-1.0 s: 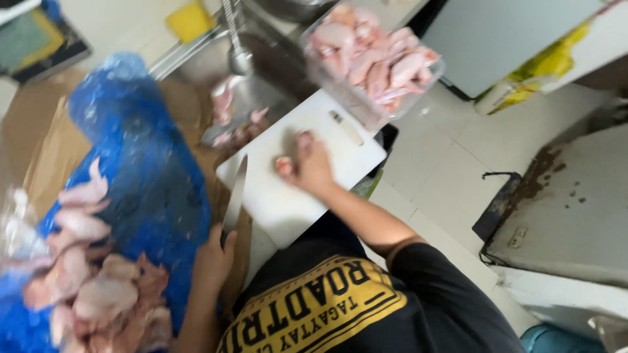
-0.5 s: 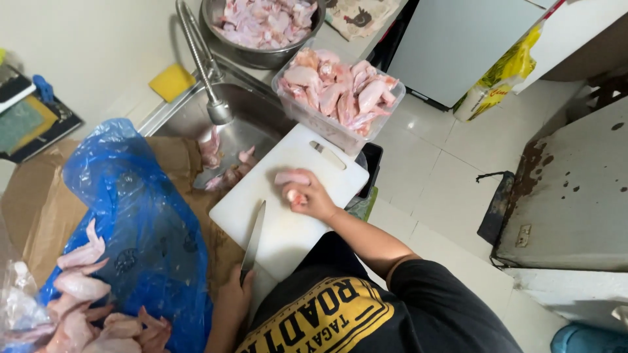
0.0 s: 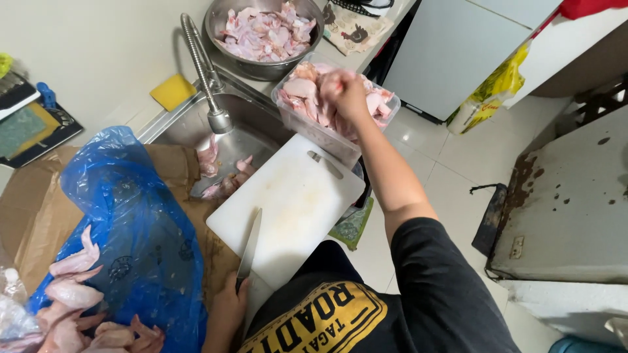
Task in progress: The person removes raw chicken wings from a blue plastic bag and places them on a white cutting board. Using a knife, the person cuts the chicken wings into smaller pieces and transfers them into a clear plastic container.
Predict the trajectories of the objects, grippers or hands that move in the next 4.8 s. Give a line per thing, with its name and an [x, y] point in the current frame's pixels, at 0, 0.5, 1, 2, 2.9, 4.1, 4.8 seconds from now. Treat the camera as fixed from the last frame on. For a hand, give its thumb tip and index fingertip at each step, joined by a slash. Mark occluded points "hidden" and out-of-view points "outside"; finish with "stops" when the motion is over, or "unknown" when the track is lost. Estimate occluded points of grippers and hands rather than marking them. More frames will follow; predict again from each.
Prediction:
kitchen knife with black handle: [249, 249] [250, 247] [250, 244] [246, 246] [246, 240] [248, 242] [288, 195]
cut raw chicken wing pieces: [336, 86] [352, 54] [356, 81] [342, 65] hidden hidden hidden
raw chicken wing: hidden hidden hidden hidden hidden [250, 214] [285, 214]
left hand: [246, 278]/[236, 272] [247, 277]/[238, 271] [248, 276]/[242, 270] [242, 275]/[237, 270] [247, 266]/[244, 266] [256, 261]/[248, 257] [278, 228]/[271, 220]
right hand: [327, 93]/[332, 75] [348, 61]/[345, 47] [349, 73]/[355, 57] [351, 66]/[346, 59] [288, 40]/[306, 32] [261, 228]/[262, 215] [292, 228]/[302, 220]

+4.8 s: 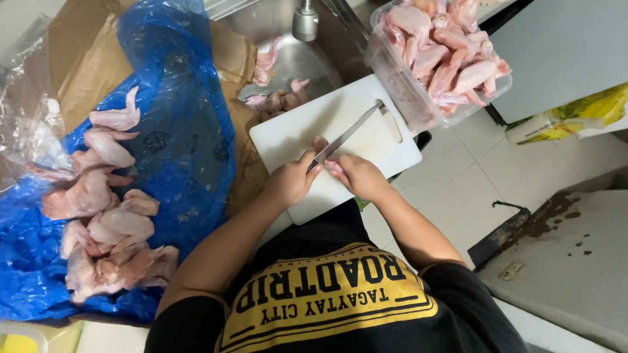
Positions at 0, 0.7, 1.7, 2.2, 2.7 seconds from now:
kitchen knife with black handle: [341, 139] [338, 143] [342, 140] [338, 152] [304, 182]
raw chicken wing: [327, 157] [323, 158] [336, 152] [342, 151] [343, 141]
left hand: [319, 169]/[313, 157] [317, 173]/[308, 165] [329, 163]/[320, 157] [317, 178]/[310, 176] [288, 205]/[283, 197]
right hand: [330, 173]/[342, 169] [328, 175]/[339, 168] [342, 165]/[356, 159] [346, 165]/[359, 160] [364, 138]/[385, 116]

